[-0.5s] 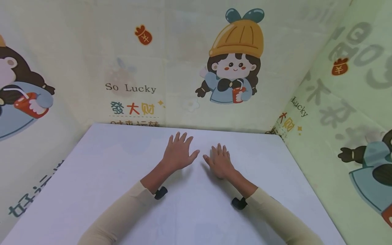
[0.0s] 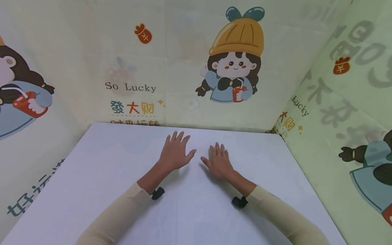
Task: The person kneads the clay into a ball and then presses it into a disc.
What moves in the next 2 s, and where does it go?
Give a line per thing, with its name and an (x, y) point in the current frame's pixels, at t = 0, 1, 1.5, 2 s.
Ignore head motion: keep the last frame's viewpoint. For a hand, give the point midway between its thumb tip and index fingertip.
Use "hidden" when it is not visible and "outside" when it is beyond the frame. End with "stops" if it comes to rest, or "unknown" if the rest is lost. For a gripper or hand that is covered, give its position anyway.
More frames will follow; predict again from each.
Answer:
left hand: (191, 144) (173, 142) (161, 142) (154, 141)

